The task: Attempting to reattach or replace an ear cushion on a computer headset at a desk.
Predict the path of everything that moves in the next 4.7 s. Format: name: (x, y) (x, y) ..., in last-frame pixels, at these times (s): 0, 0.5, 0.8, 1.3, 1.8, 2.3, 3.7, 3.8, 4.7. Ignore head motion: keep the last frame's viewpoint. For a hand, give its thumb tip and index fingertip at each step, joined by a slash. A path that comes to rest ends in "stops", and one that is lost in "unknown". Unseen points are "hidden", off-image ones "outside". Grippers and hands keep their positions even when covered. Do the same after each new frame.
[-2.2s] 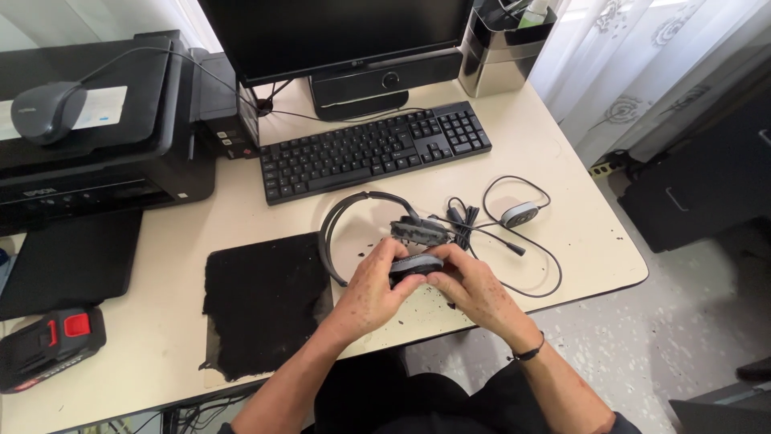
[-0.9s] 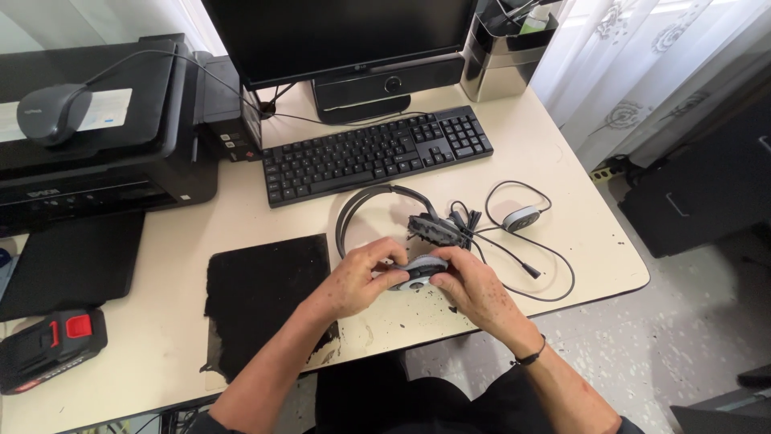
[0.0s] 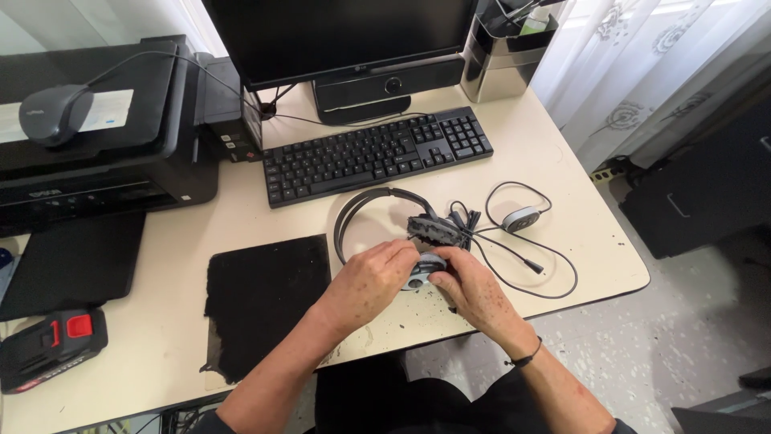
black and gray wired headset: (405, 235) (406, 234) (405, 233) (401, 231) (396, 233) (404, 230) (436, 220) (436, 220) (430, 217)
left hand: (409, 263)/(418, 258) (407, 274)/(411, 248) (409, 282)/(406, 260) (409, 285)/(400, 270) (421, 283)/(419, 262) (415, 286)/(416, 258) (450, 254)/(447, 225) (451, 253)/(446, 222) (448, 255)/(437, 227)
right hand: (429, 275)/(432, 250) (430, 274)/(433, 249) (429, 275)/(433, 248) (424, 279)/(422, 246) (421, 286)/(421, 260) (421, 290)/(438, 235) (471, 227)/(468, 225) (470, 226)/(467, 225) (462, 241)/(462, 232)

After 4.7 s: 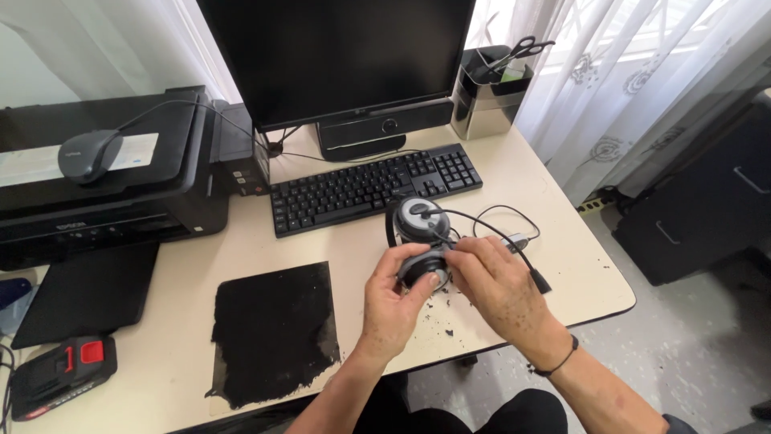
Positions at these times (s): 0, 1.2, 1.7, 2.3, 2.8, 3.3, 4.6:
black and gray wired headset: (422, 241) (423, 262) (431, 267) stops
left hand: (440, 277)/(428, 251) (422, 299)/(409, 270) (425, 306)/(413, 284) (423, 307)/(412, 282) (423, 301)/(416, 278) (427, 306)/(415, 273) (427, 311)/(416, 280)
right hand: (450, 262)/(450, 254) (421, 294)/(416, 251) (436, 283)/(426, 268) (432, 279)/(425, 273) (424, 282)/(423, 279) (425, 273)/(438, 274) (431, 278)/(436, 276)

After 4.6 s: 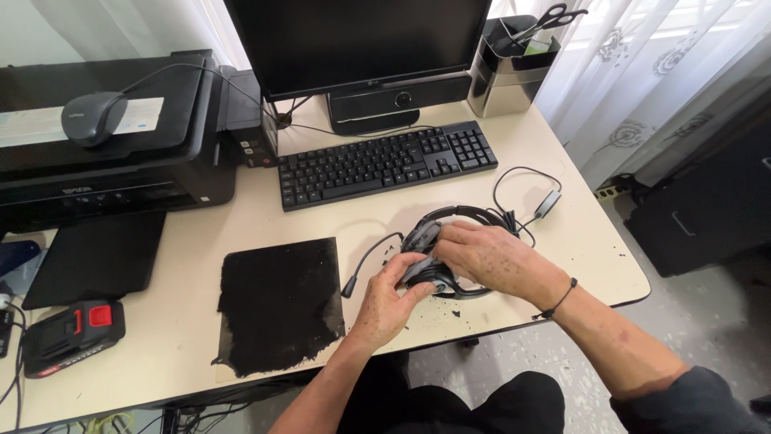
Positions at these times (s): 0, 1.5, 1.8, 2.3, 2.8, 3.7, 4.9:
right hand: (441, 257)/(447, 255) (444, 264)/(446, 264) (444, 260)/(452, 262) (459, 254)/(457, 251) (455, 272)/(443, 263) (449, 279)/(450, 261) (443, 260)/(439, 260)

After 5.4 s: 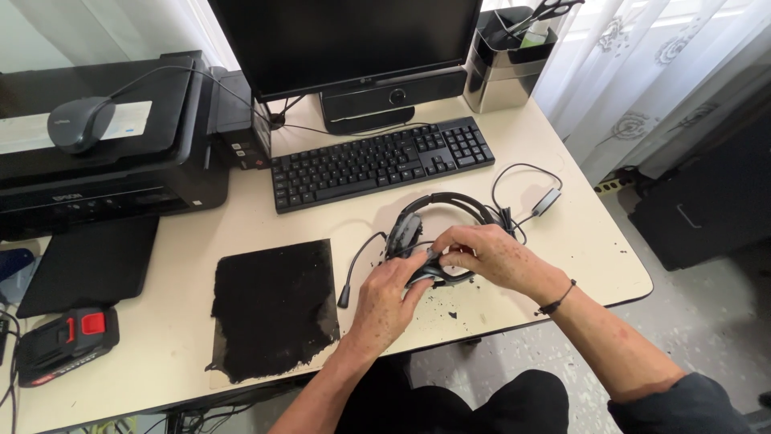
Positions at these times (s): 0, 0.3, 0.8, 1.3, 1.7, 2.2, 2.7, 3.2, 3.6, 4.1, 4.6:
left hand: (431, 282)/(430, 255) (433, 284)/(433, 259) (432, 286)/(426, 255) (434, 287)/(419, 255) (435, 287)/(418, 255) (435, 288)/(418, 256) (430, 285)/(415, 255) (434, 283)/(422, 254) (434, 286)/(426, 264) (430, 284)/(421, 261) (451, 284)/(438, 252)
right hand: (439, 263)/(434, 250) (439, 265)/(433, 256) (438, 260)/(440, 260) (422, 261)/(420, 258) (426, 261)/(420, 260) (430, 263)/(421, 260) (430, 255)/(443, 260) (433, 273)/(434, 268) (439, 266)/(436, 266) (443, 268)/(438, 250) (447, 266)/(437, 262)

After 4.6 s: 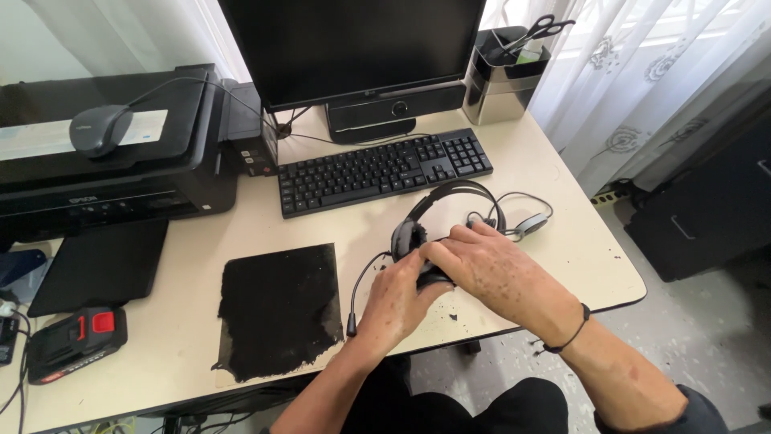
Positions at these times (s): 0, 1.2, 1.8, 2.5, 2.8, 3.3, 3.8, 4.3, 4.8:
black and gray wired headset: (440, 230) (468, 187) (486, 192) (490, 190) (485, 184) (489, 194) (490, 197) (494, 201) (501, 205)
left hand: (452, 285)/(438, 255) (454, 232)/(457, 210) (463, 241)/(468, 219) (476, 232)/(486, 199) (476, 236)/(481, 202) (472, 241)/(473, 216) (471, 245)/(469, 216) (470, 244)/(470, 218) (472, 241)/(478, 221)
right hand: (447, 267)/(439, 262) (500, 208)/(497, 198) (477, 222)/(473, 215) (493, 200)/(478, 213) (491, 186)/(471, 203) (474, 218)/(472, 212) (477, 218)/(473, 222) (477, 213)/(478, 219) (477, 226)/(479, 219)

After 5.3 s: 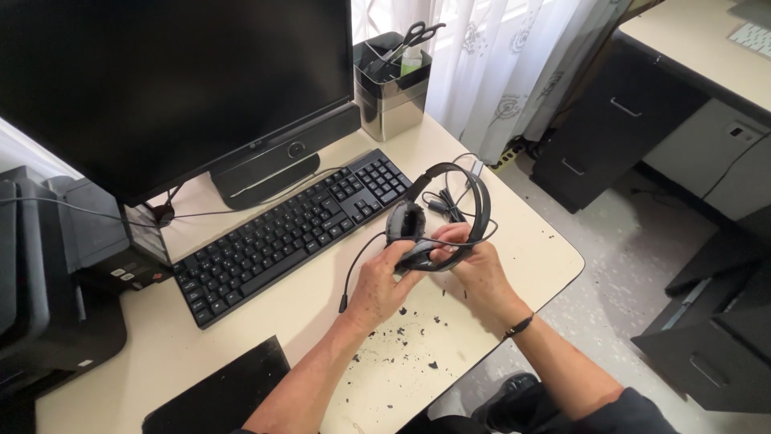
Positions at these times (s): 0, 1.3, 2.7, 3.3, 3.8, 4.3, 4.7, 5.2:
black and gray wired headset: (435, 222) (392, 231) (378, 231) (378, 231) (378, 231) (388, 230) (398, 239) (404, 253)
left hand: (425, 271)/(415, 249) (395, 257)/(396, 253) (375, 258)/(378, 249) (379, 258)/(377, 253) (381, 260)/(379, 251) (414, 293)/(392, 256) (391, 285)/(390, 258) (402, 298)/(396, 273)
right hand: (426, 250)/(437, 243) (390, 276)/(414, 240) (377, 279)/(398, 240) (376, 281)/(396, 243) (380, 280)/(396, 244) (389, 278)/(403, 252) (413, 294)/(404, 274) (404, 307)/(403, 294)

